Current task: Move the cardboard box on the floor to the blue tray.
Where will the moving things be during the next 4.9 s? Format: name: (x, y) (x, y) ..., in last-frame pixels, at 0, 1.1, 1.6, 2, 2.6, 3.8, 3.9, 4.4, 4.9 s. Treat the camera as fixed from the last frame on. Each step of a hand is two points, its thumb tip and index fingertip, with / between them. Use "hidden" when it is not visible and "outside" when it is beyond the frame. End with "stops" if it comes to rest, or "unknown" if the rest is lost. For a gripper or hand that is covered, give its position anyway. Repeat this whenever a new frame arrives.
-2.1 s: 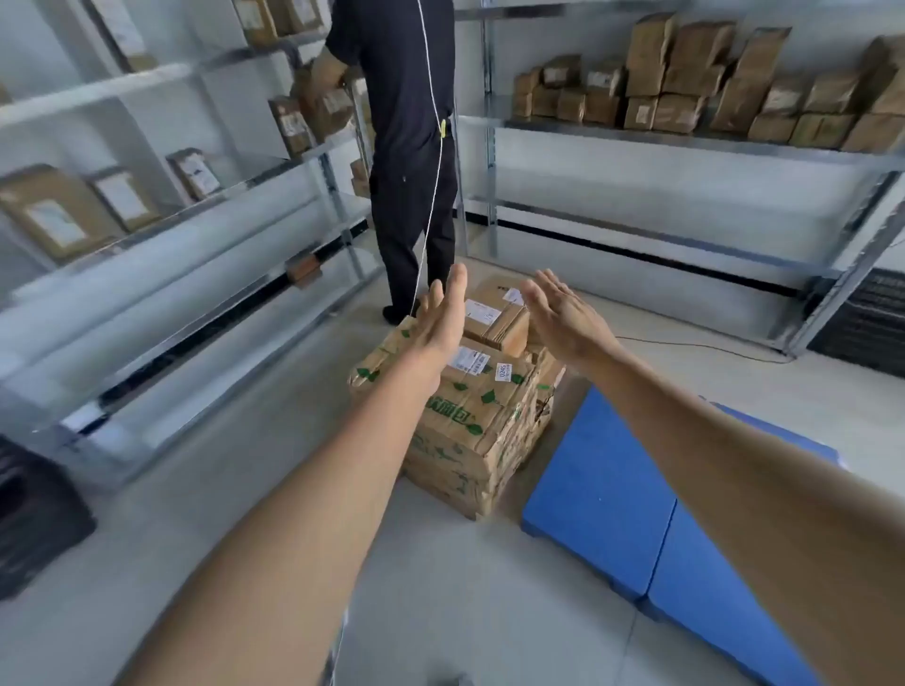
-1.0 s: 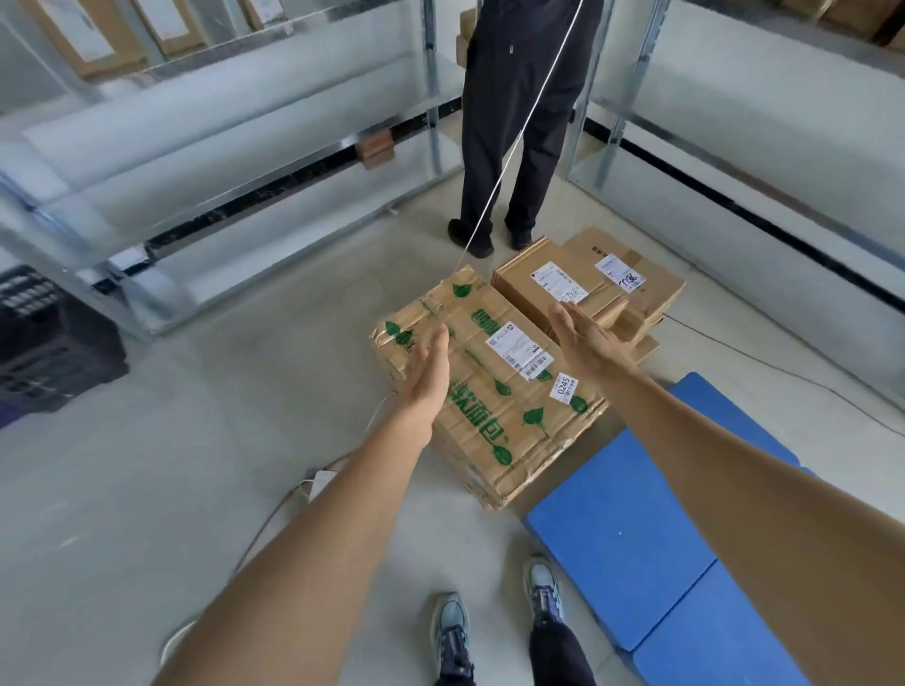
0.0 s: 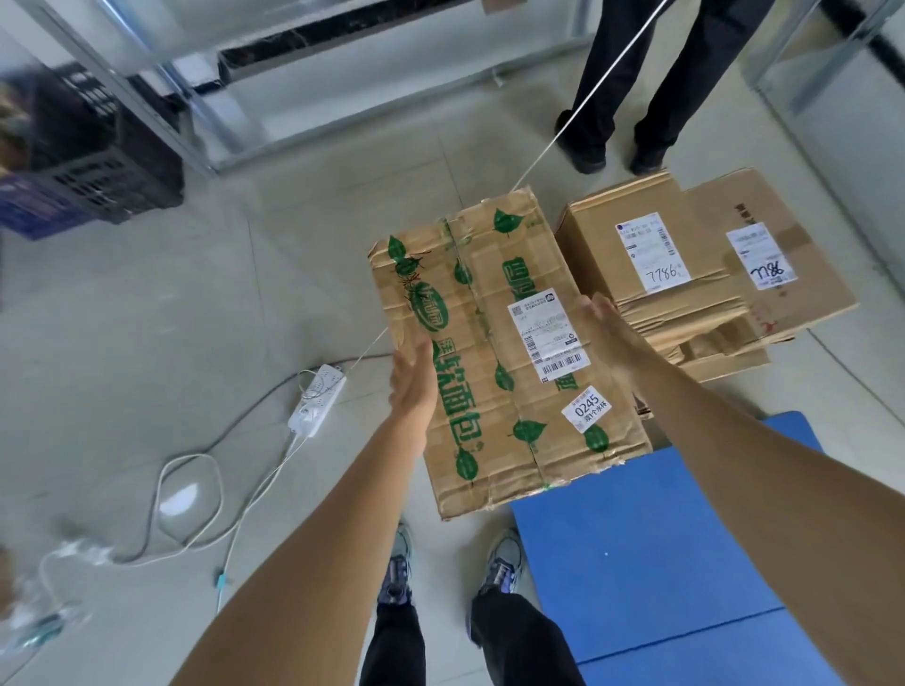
green-print cardboard box labeled 0245: (502, 354) (477, 367) (524, 404) (627, 501) (751, 621) (753, 534) (746, 529) (730, 512) (730, 523)
left hand: (423, 335)/(395, 348) (369, 347)/(372, 355) (384, 374)/(411, 367) (519, 473)/(506, 435) (748, 587)/(668, 537) (772, 470)/(732, 465) (762, 466)/(728, 465) (761, 460)/(722, 447) (721, 480)/(675, 475)
right hand: (572, 294)/(585, 294) (579, 323)/(587, 326) (701, 422)/(685, 405) outside/(835, 590) outside outside/(881, 619) (889, 613)/(863, 607) (839, 594)/(830, 593) (840, 598)/(834, 585)

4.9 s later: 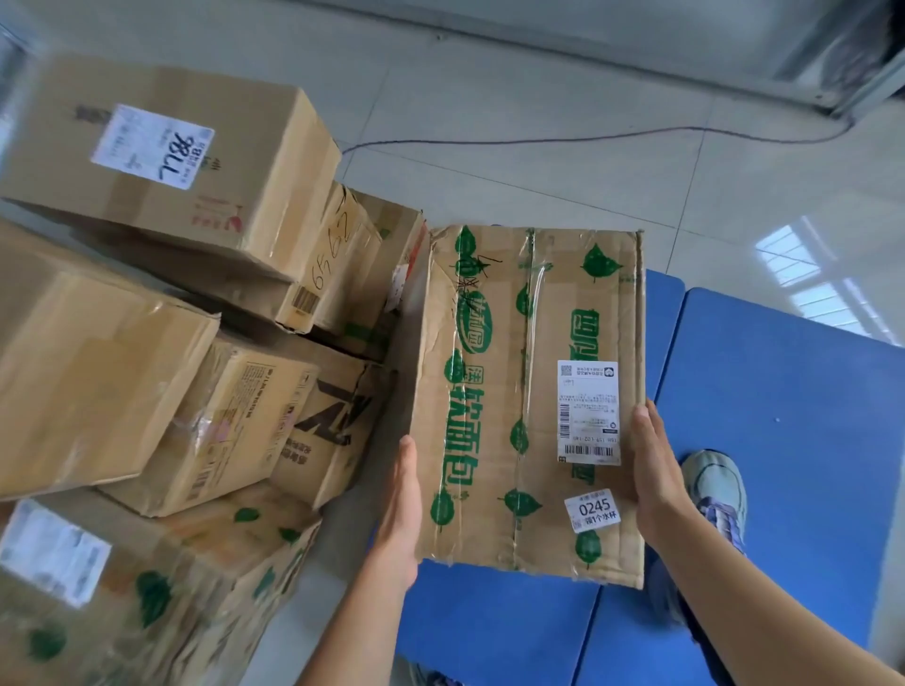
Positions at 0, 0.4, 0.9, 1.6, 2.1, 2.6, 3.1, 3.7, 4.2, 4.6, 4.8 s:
green-print cardboard box labeled 0245: (530, 403) (521, 377) (523, 365) (518, 358) (507, 352) (497, 353) (506, 358) (494, 350) (497, 352) (495, 351) (504, 352)
left hand: (410, 435)/(408, 449) (358, 423)/(356, 426) (356, 437)/(352, 424) (371, 442)/(361, 420) (367, 446)/(363, 421) (351, 451)/(373, 423) (365, 462)/(378, 437) (368, 448)/(374, 422) (370, 456)/(377, 432) (369, 449)/(372, 421) (371, 450)/(378, 426)
right hand: (640, 405)/(627, 391) (609, 413)/(602, 404) (601, 422)/(599, 420) (582, 497)/(593, 473) (579, 502)/(596, 475) (579, 509)/(596, 477) (566, 545)/(592, 485) (572, 528)/(600, 486) stops

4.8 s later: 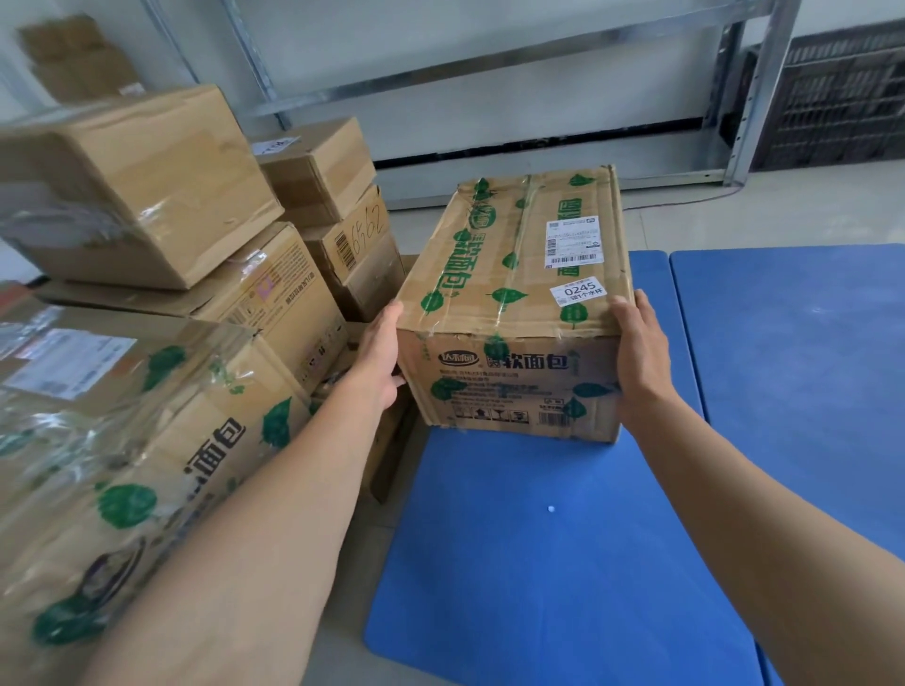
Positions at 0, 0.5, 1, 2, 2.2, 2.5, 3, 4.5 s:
green-print cardboard box labeled 0245: (520, 300) (525, 294) (525, 293) (520, 248) stops
orange-print cardboard box with green leaves: (134, 453) (134, 453) (134, 453) (134, 453) (134, 453) (134, 453) (67, 480) (490, 316)
left hand: (401, 305)/(407, 313) (406, 296)/(416, 303) (399, 292)/(385, 301) outside outside outside outside unknown
right hand: (617, 298)/(630, 285) (615, 285)/(629, 274) (625, 274)/(642, 265) (99, 159)/(183, 223) (93, 219)/(172, 272) (85, 267)/(146, 317) (99, 306)/(169, 343) unknown

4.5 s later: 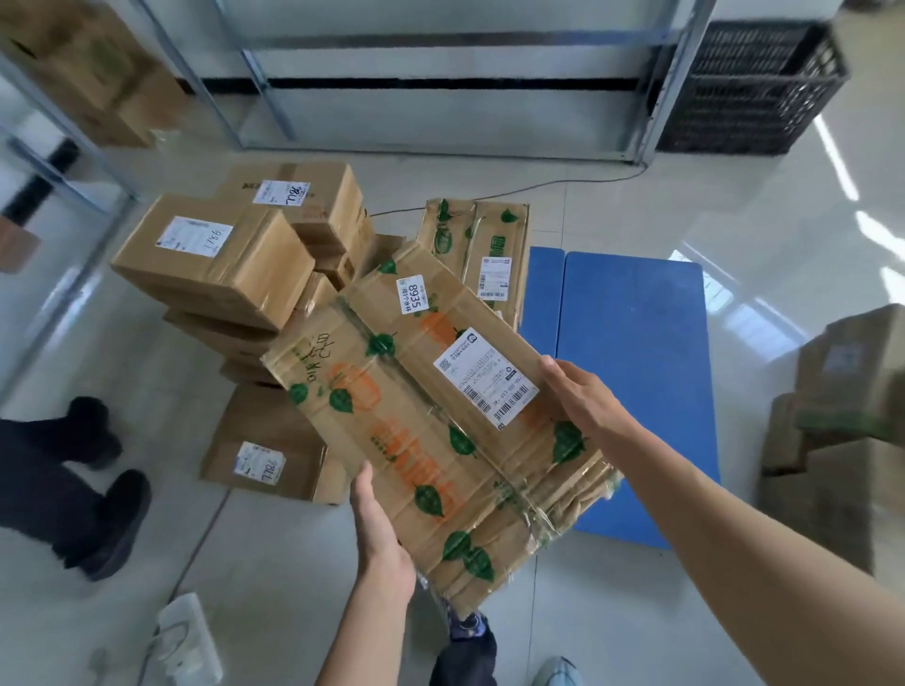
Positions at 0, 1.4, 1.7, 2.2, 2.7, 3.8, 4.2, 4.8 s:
orange-print cardboard box with green leaves: (441, 424) (633, 303) (596, 319) (586, 327) (595, 332) (596, 301) (601, 295) (601, 295)
left hand: (374, 460)/(369, 465) (592, 232)/(566, 252) (576, 252)/(543, 269) (572, 274)/(532, 278) (560, 278)/(532, 279) (551, 268)/(530, 276) (515, 288)/(521, 296) (402, 334)/(395, 333)
right hand: (543, 352)/(537, 365) (730, 277)/(716, 294) (690, 292)/(679, 306) (664, 299)/(658, 308) (656, 308)/(657, 305) (639, 269)/(640, 277) (599, 272)/(602, 282) (472, 307)/(473, 307)

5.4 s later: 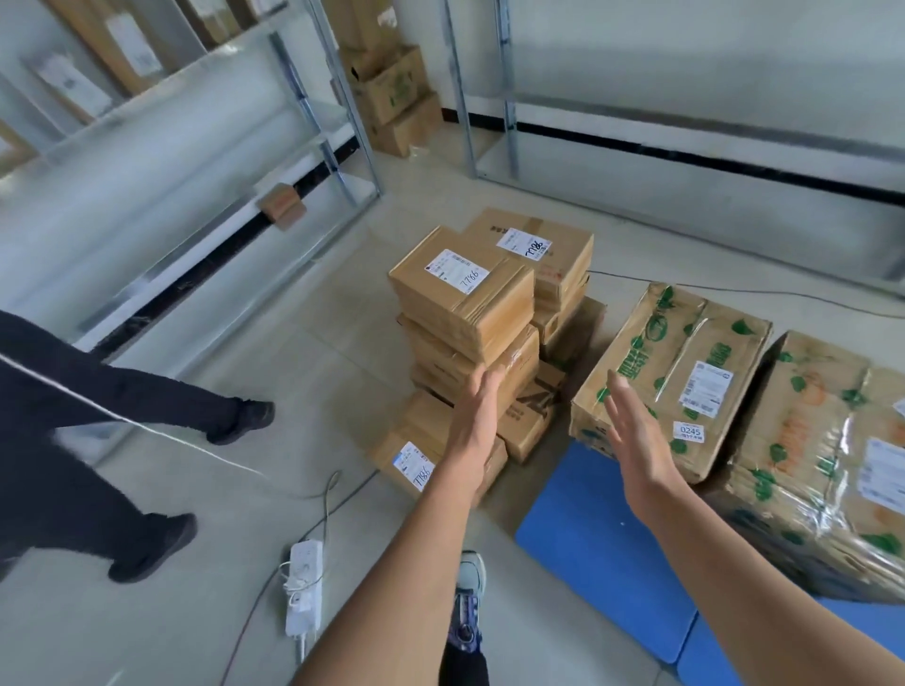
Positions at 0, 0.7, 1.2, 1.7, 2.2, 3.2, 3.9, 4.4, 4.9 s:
small brown cardboard box labeled 7786: (464, 290) (464, 290) (463, 303) (477, 316) (550, 425) (592, 510) (587, 494) (582, 504) (579, 504)
left hand: (502, 363)/(491, 358) (430, 283)/(412, 297) (423, 288)/(405, 298) (431, 290)/(418, 290) (505, 398)/(494, 395) (516, 476)/(521, 487) (521, 477)/(528, 495) (516, 489)/(522, 506) (518, 483)/(520, 499)
right hand: (614, 375)/(610, 369) (509, 232)/(522, 243) (503, 251)/(515, 264) (514, 294)/(516, 311) (604, 437)/(596, 434) (613, 541)/(611, 522) (612, 522)/(610, 505) (606, 532)/(607, 516) (610, 533)/(610, 518)

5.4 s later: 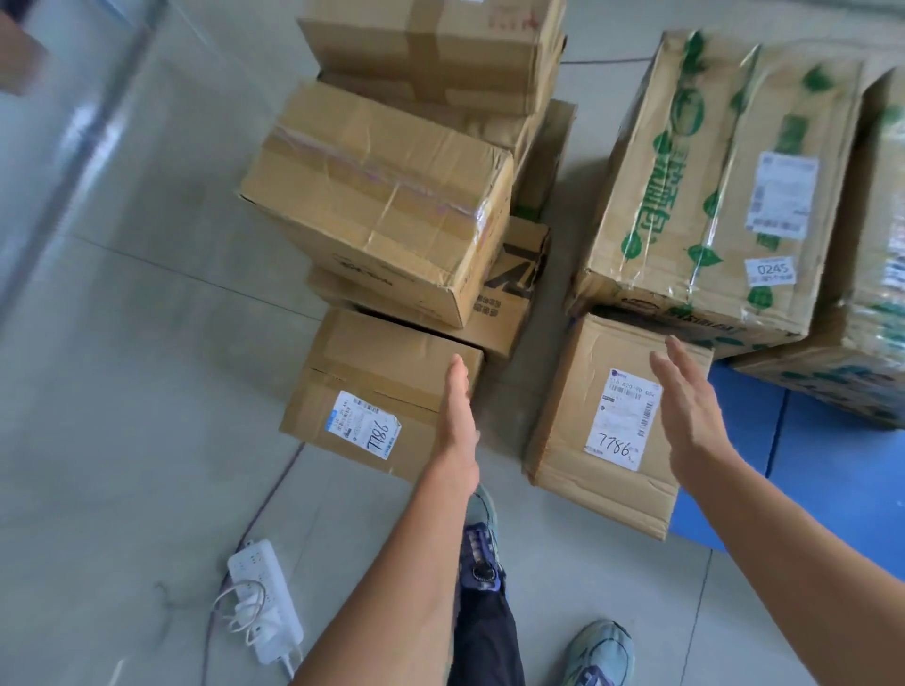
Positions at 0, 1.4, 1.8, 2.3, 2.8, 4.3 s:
brown cardboard box with purple-marked tape: (382, 191) (351, 208) (452, 245) outside outside (814, 488)
left hand: (458, 357)/(466, 364) (296, 229)/(316, 264) (379, 256)/(389, 277) outside/(806, 458) (892, 551)/(782, 499) (740, 472)/(708, 455)
right hand: (657, 352)/(668, 332) (452, 185)/(460, 211) (603, 249)/(577, 267) outside outside (878, 554)/(869, 524)

